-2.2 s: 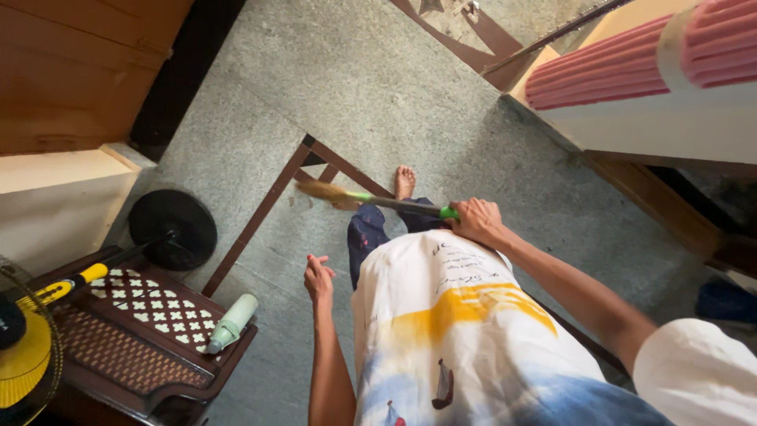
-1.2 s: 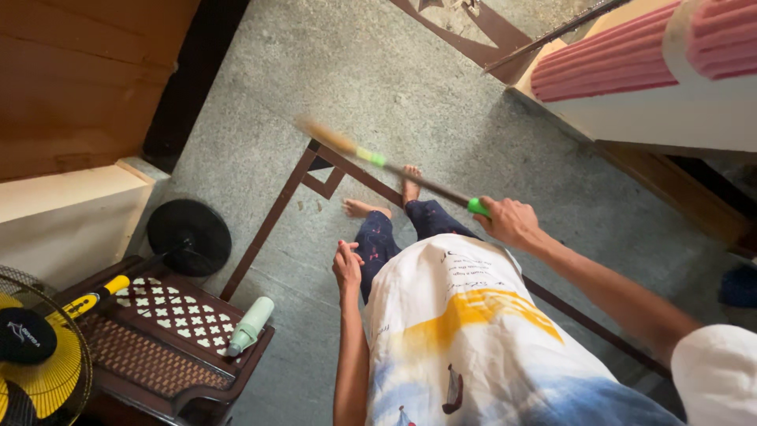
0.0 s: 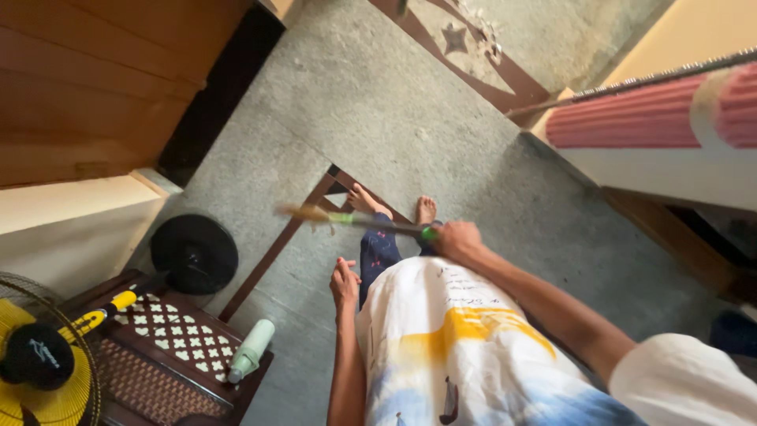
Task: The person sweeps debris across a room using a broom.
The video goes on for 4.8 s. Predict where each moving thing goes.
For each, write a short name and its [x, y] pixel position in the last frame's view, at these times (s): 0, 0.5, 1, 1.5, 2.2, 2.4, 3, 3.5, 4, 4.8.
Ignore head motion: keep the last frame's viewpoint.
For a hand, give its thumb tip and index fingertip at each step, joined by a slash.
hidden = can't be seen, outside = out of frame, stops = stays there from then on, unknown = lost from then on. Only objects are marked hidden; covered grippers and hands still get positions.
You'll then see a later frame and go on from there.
grass broom with metal shaft and green grip: [361, 221] [381, 150] [338, 138] [280, 255] [393, 102] [344, 121] [226, 204] [295, 92] [249, 77] [261, 105]
left hand: [340, 258]/[353, 262] [278, 246]/[294, 249] [279, 251]/[297, 252] [278, 273]/[297, 273] [283, 246]/[300, 249] [280, 250]/[298, 252] [272, 284]/[292, 282] [277, 265]/[297, 266] [282, 226]/[300, 230] [271, 254]/[290, 259]
right hand: [435, 243]/[438, 238] [434, 196]/[446, 196] [387, 203]/[403, 198] [321, 263]/[320, 245] [411, 165]/[425, 166] [382, 193]/[394, 189] [279, 221]/[281, 213] [302, 152]/[309, 153] [274, 178]/[287, 163] [276, 196]/[287, 178]

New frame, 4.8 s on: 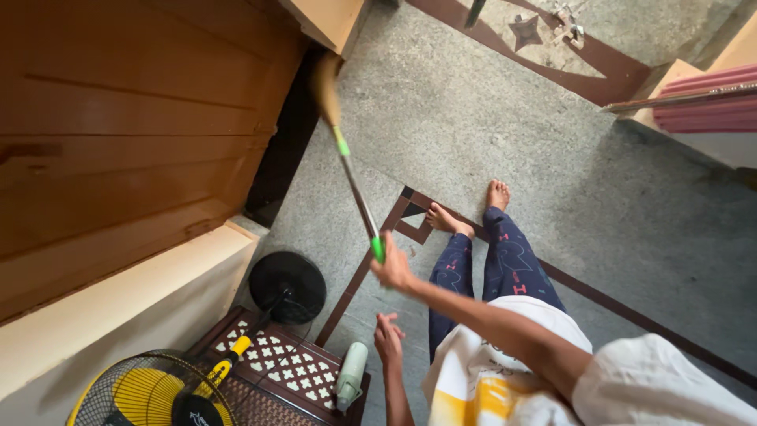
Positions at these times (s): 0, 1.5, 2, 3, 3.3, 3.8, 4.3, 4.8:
grass broom with metal shaft and green grip: [348, 166] [405, 93] [392, 81] [387, 89] [390, 122] [396, 135] stops
left hand: [379, 313]/[396, 313] [379, 293]/[396, 294] [372, 275]/[388, 278] [385, 276]/[401, 279] [395, 275]/[411, 279] [396, 281]/[412, 284] [398, 283]/[415, 285] [401, 274]/[418, 276]
right hand: [375, 255]/[382, 234] [399, 171]/[414, 158] [386, 160]/[400, 146] [403, 172]/[416, 155] [396, 192]/[410, 174] [397, 158]/[404, 151] [394, 155]/[398, 152] [387, 153]/[391, 146]

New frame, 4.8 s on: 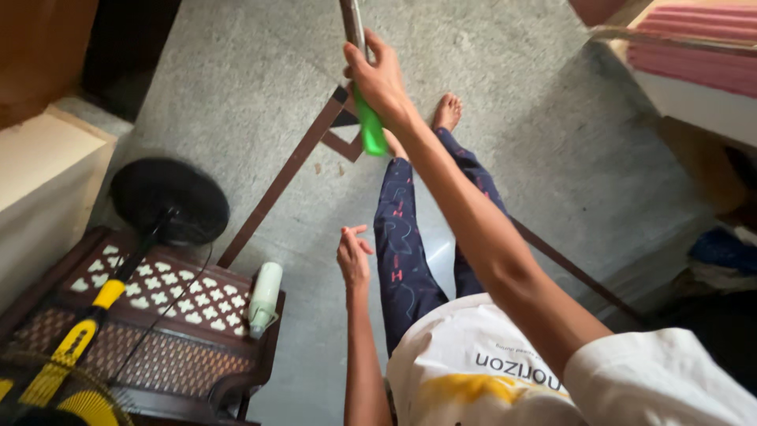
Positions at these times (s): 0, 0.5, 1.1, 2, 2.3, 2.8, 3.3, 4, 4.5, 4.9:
grass broom with metal shaft and green grip: [352, 24] [335, 27] [347, 42] [349, 47] [399, 35] [404, 33] [439, 28] [368, 135] outside outside
left hand: [346, 230]/[364, 229] [349, 233]/[366, 233] [345, 237]/[364, 235] [350, 233]/[369, 232] [351, 234]/[369, 233] [351, 233]/[368, 233] [356, 230]/[373, 233] [406, 207]/[415, 208] [465, 167]/[472, 174] [474, 157]/[479, 166]
right hand: [344, 53]/[348, 37] [323, 75]/[330, 48] [343, 84]/[353, 54] [348, 101]/[368, 71] [389, 88]/[400, 70] [391, 43]/[402, 24] [427, 31]/[433, 23] [416, 201]/[419, 180] [548, 61]/[545, 38] [668, 10]/outside

